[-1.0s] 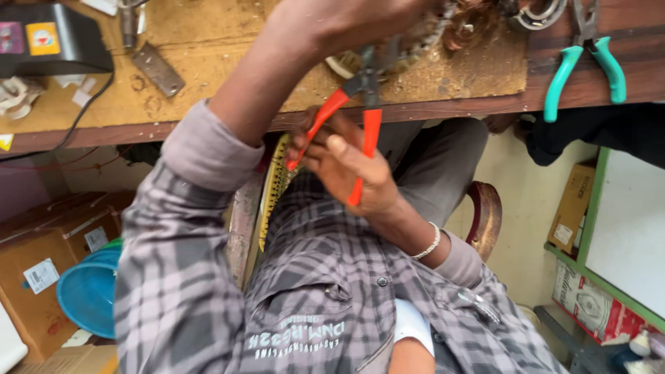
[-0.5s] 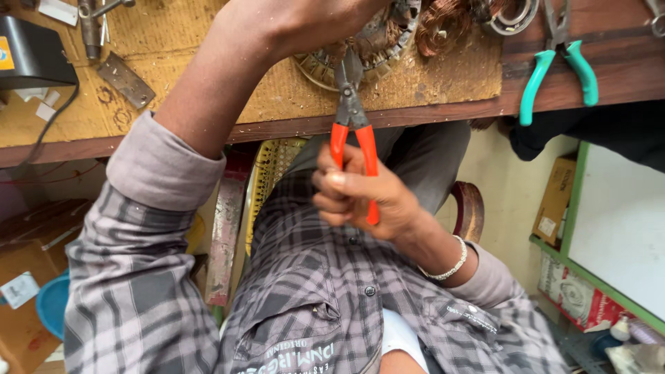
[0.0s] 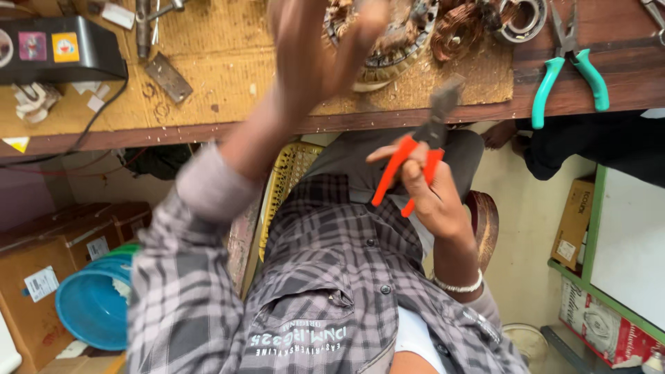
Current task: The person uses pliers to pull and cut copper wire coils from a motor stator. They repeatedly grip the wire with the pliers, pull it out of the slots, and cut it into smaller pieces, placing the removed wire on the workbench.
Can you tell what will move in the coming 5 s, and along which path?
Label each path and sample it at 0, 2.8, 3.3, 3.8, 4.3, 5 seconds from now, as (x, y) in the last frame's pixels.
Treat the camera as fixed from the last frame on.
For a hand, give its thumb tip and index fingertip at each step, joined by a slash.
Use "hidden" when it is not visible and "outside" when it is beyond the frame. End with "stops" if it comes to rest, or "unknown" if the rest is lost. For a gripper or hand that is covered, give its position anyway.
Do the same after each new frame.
red-handled wire cutters: (430, 135) (382, 72) (387, 71) (390, 73) (390, 79) (377, 88)
motor stator with shaft and copper coils: (382, 21) hidden (389, 5) (389, 5) (389, 5) outside
right hand: (409, 163)/(383, 153) (405, 97)/(416, 68) (436, 108)/(408, 70) (407, 120)/(402, 85) (399, 129)/(330, 123) (380, 128)/(326, 122)

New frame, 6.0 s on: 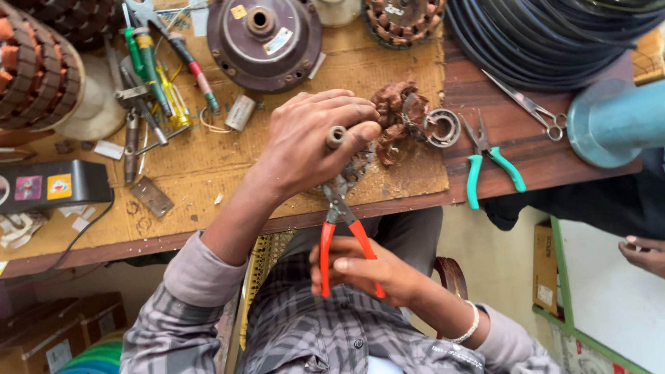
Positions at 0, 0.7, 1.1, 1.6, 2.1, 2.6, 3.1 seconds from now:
red-handled wire cutters: (339, 212) (344, 215) (334, 209) (339, 209) (331, 212) (331, 203) (329, 199)
motor stator with shaft and copper coils: (338, 151) (333, 155) (329, 155) (329, 155) (327, 152) (342, 155) (333, 169)
left hand: (375, 128)/(371, 116) (374, 124)/(364, 119) (371, 132)/(358, 125) (373, 128)/(358, 131) (373, 126)/(356, 120) (370, 131)/(365, 123) (305, 177)/(291, 157)
right hand: (338, 266)/(317, 256) (365, 245)/(361, 204) (344, 236)/(351, 199) (360, 240)/(356, 204) (345, 236)/(347, 200) (350, 237)/(351, 208) (346, 264)/(328, 246)

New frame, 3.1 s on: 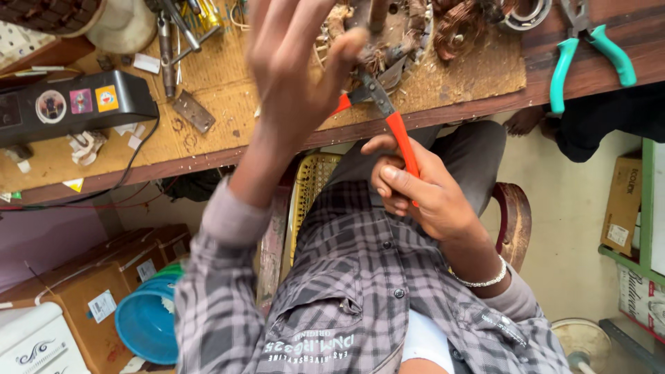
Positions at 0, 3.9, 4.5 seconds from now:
red-handled wire cutters: (370, 93) (424, 132) (432, 151)
right hand: (386, 168)/(367, 150) (417, 168)/(415, 143) (436, 178)/(445, 147)

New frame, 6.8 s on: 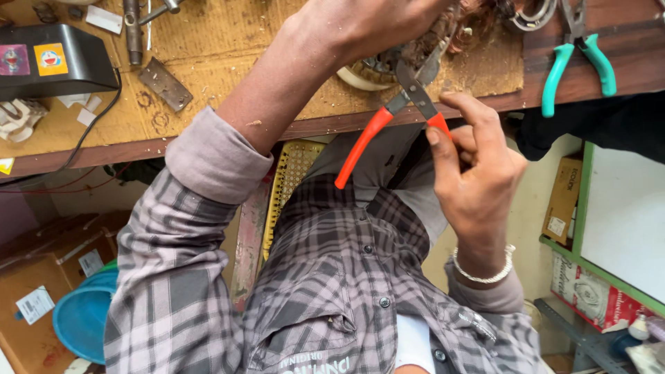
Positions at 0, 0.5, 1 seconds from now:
red-handled wire cutters: (409, 98) (393, 82) (402, 85)
right hand: (435, 127)/(451, 97) (412, 111)/(424, 79) (444, 127)/(418, 79)

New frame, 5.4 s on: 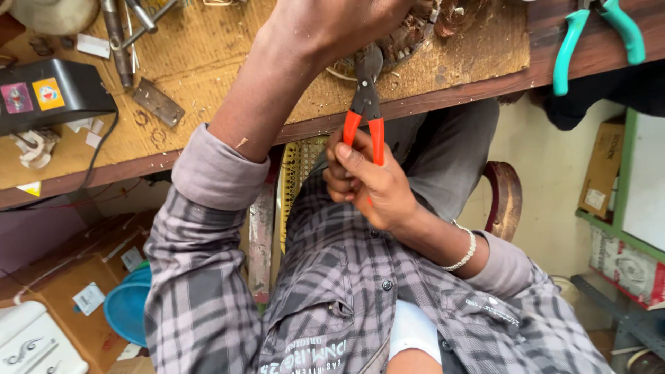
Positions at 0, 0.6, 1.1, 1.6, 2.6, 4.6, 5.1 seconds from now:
red-handled wire cutters: (366, 102) (591, 109) (648, 69) outside stops
motor stator with shaft and copper coils: hidden (377, 16) (377, 16) (374, 6) (387, 16) hidden outside
right hand: (341, 148)/(334, 153) (543, 103)/(564, 71) (589, 21)/(600, 10) (583, 48)/(570, 48) (622, 77)/(607, 72) (623, 57)/outside outside

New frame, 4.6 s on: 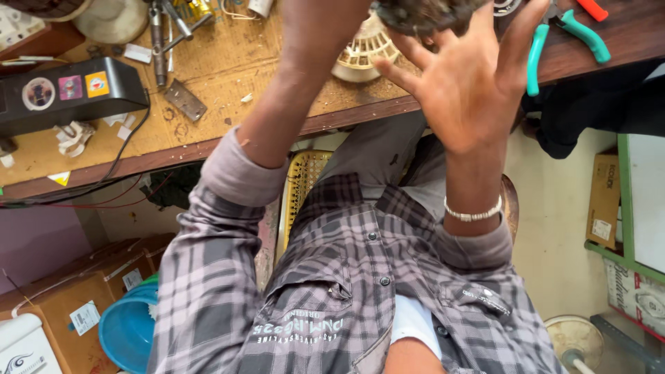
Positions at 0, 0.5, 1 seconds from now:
motor stator with shaft and copper coils: hidden outside (369, 15)
right hand: (535, 29)/outside outside (349, 64)/outside

